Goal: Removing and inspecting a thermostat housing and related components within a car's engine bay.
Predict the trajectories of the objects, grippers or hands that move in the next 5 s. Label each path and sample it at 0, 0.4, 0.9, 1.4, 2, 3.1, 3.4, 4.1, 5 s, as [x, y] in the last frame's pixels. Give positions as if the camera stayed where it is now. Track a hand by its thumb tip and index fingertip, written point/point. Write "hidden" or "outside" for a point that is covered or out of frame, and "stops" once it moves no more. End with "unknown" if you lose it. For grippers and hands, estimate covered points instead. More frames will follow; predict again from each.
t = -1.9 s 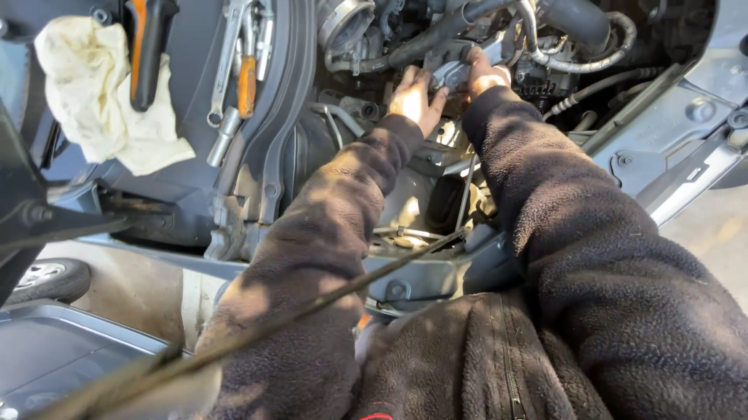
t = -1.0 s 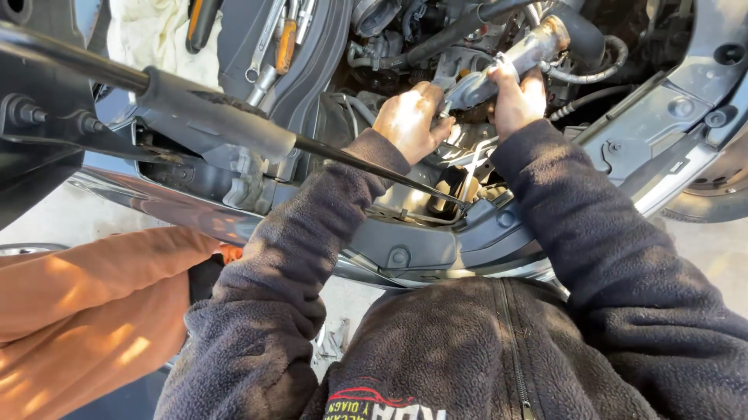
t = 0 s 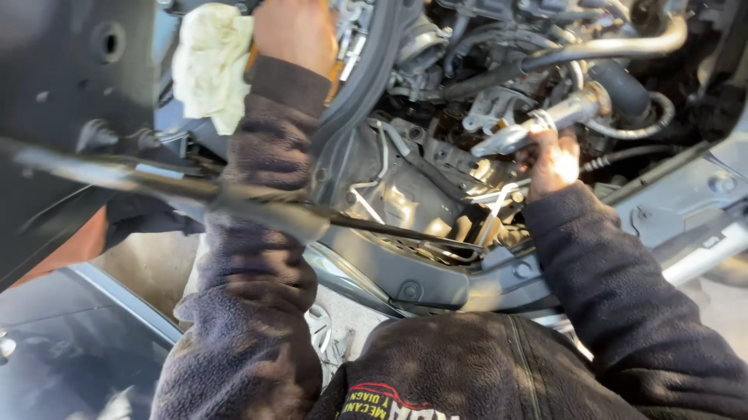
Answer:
old corroded thermostat housing: [542, 123] [551, 112] [540, 117] [539, 112] [537, 113] [519, 130] [528, 136] [607, 169] [634, 266]
orange-handled groove-joint pliers: [258, 46] [258, 46] [258, 46] [258, 46] [258, 46] [258, 46] [264, 34] [276, 10] [289, 276]
metal spring hose clamp: [545, 121] [540, 116] [542, 116] [544, 114] [550, 113] [549, 120] [561, 125] [664, 172] hidden
left hand: [333, 10]/[318, 4] [495, 134]/[470, 83] [514, 150]/[498, 105] [514, 148]/[499, 95] [512, 145]/[496, 97] [474, 125]/[457, 98] [480, 130]/[482, 116] [271, 68]/[251, 32] [298, 361]/[292, 339]
right hand: [539, 130]/[542, 122] [538, 132]/[537, 112] [543, 139]/[535, 101] [553, 137]/[546, 96] [549, 134]/[553, 94] [544, 147]/[558, 107] [564, 149]/[571, 107] [655, 190]/[659, 151] unknown

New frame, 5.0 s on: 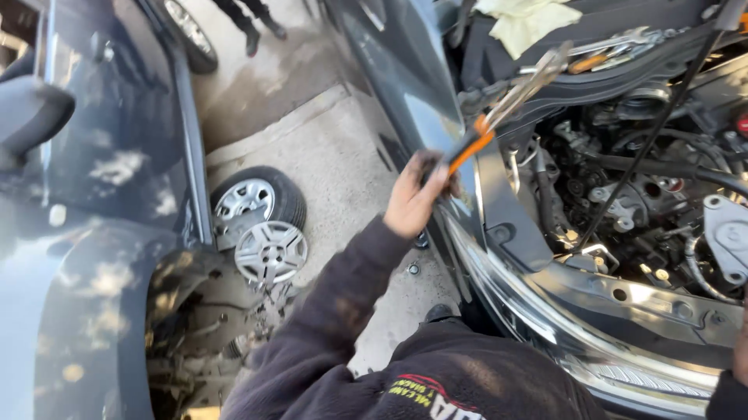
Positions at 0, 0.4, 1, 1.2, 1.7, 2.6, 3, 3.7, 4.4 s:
old corroded thermostat housing: [725, 295] [708, 328] outside outside outside outside outside outside outside
orange-handled groove-joint pliers: [489, 123] [436, 352] outside outside outside outside outside outside outside
left hand: [446, 172]/[446, 162] [418, 378]/[446, 365] outside outside outside outside outside outside outside

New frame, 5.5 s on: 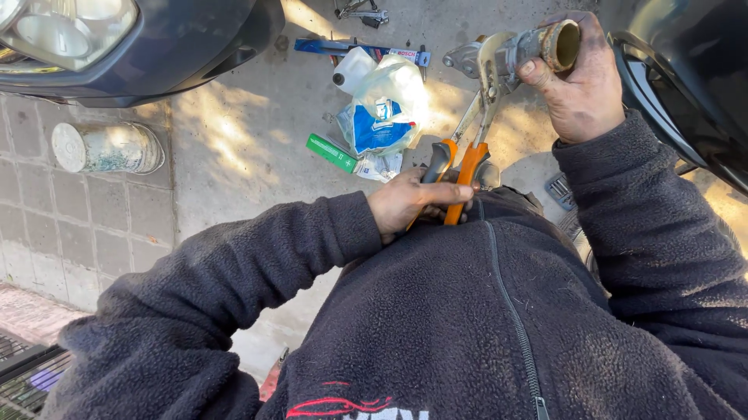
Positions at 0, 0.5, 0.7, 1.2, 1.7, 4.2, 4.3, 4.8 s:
old corroded thermostat housing: [520, 52] [545, 61] [543, 65] [546, 75] [550, 68] hidden hidden hidden
orange-handled groove-joint pliers: [472, 131] [483, 134] [481, 135] [483, 140] [474, 130] [366, 199] [365, 202] [374, 208]
metal spring hose clamp: [512, 58] [543, 65] [547, 64] [566, 67] [575, 27] [361, 181] [359, 186] [366, 190]
pale green shopping bag of supplies: [385, 108] [385, 108] [385, 108] [385, 108] [385, 108] [363, 123] [372, 123] [375, 113]
new silver thermostat housing: hidden hidden hidden hidden hidden [346, 175] [346, 175] [370, 174]
left hand: [464, 192]/[471, 195] [479, 197]/[458, 206] [477, 202]/[461, 202] [473, 207]/[456, 206] [470, 205]/[464, 200] [364, 199]/[370, 199] [364, 201]/[371, 201] [373, 209]/[381, 210]
right hand: [519, 76]/[548, 39] [538, 89]/[573, 44] [528, 91]/[572, 31] [534, 114]/[570, 29] [525, 90]/[551, 53] [331, 151]/[331, 146] [356, 166]/[359, 164] [369, 164]/[372, 161]

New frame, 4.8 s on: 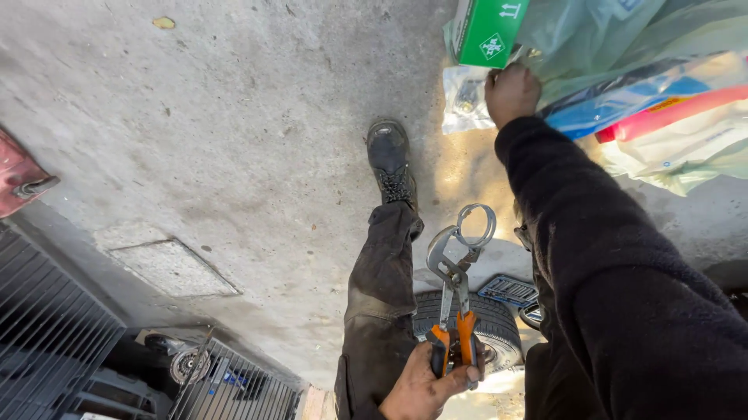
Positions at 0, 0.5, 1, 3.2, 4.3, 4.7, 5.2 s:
orange-handled groove-joint pliers: [455, 303] [433, 381] hidden hidden hidden hidden hidden
metal spring hose clamp: [476, 225] [452, 293] hidden hidden hidden hidden hidden
white and clear plastic parts packet: [472, 99] [469, 227] outside hidden hidden hidden hidden
left hand: [476, 375]/[468, 352] outside unknown
right hand: [491, 74]/[502, 76] [505, 268]/[500, 249] outside outside unknown

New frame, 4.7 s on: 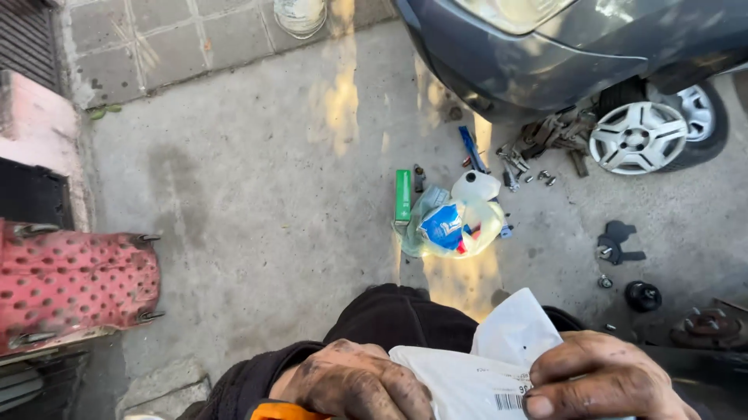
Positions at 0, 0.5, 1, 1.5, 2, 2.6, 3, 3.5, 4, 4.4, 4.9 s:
orange-handled groove-joint pliers: [280, 412] [216, 391] [288, 226] [307, 226] [329, 225] [346, 235] [349, 233] [403, 227] [419, 248] [456, 295] [380, 235]
metal spring hose clamp: hidden outside [252, 123] [291, 135] [326, 128] [353, 142] [351, 137] [455, 124] [493, 161] [567, 244] [413, 124]
white and clear plastic parts packet: [482, 367] [456, 329] [396, 243] [400, 251] [419, 254] [415, 265] [444, 257] [452, 298] [446, 308] [436, 312] [451, 303]
left hand: [373, 385]/[397, 407] [331, 382]/[356, 351] [353, 300]/[351, 255] [357, 303]/[359, 265] [372, 303]/[377, 267] [389, 319]/[392, 273] [392, 312]/[394, 268] [424, 292]/[427, 255] [422, 320]/[426, 271] [421, 359]/[437, 312] [411, 314]/[420, 286]
right hand: outside/[560, 408] [539, 341]/[542, 305] [416, 250]/[426, 219] [420, 262]/[425, 249] [432, 257]/[449, 231] [430, 267]/[439, 242] [467, 263]/[478, 249] [466, 274]/[458, 262] [451, 285]/[445, 262] [468, 343]/[455, 311] [487, 334]/[469, 294]

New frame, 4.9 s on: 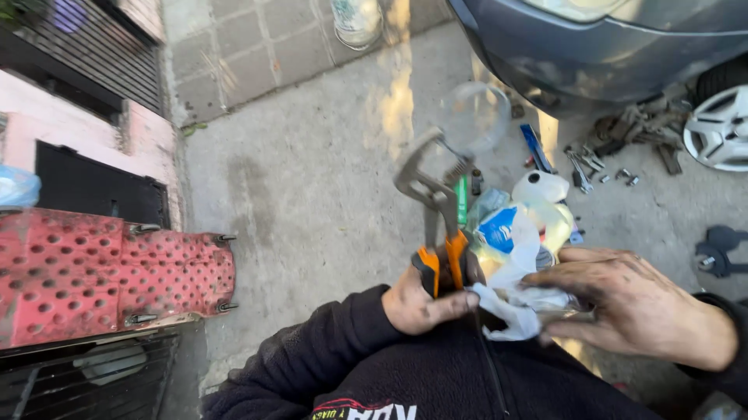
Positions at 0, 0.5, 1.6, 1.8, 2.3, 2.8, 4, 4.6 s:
orange-handled groove-joint pliers: [441, 228] [386, 214] [390, 199] [403, 200] [421, 206] [428, 215] [296, 181] [396, 169]
metal spring hose clamp: [475, 118] [377, 105] [385, 105] [412, 109] [439, 128] [455, 132] [238, 101] [383, 97]
white and clear plastic parts packet: [514, 297] [537, 287] [503, 255] [488, 260] [496, 260] [489, 275] [527, 199] [437, 169]
new silver thermostat housing: hidden [517, 264] [499, 255] [488, 257] [484, 250] [465, 259] [428, 219] [473, 228]
left hand: [472, 305]/[481, 279] [444, 287]/[436, 262] [433, 247]/[423, 226] [450, 255]/[423, 211] [459, 265]/[440, 230] [472, 282]/[448, 236] [386, 218]/[355, 196] [452, 220]/[432, 197]
right hand: [554, 333]/[535, 291] [616, 321]/[606, 307] [512, 238]/[507, 233] [511, 252]/[506, 231] [505, 249]/[495, 249] [487, 264]/[490, 252] [546, 212]/[520, 226] [474, 279]/[485, 205]

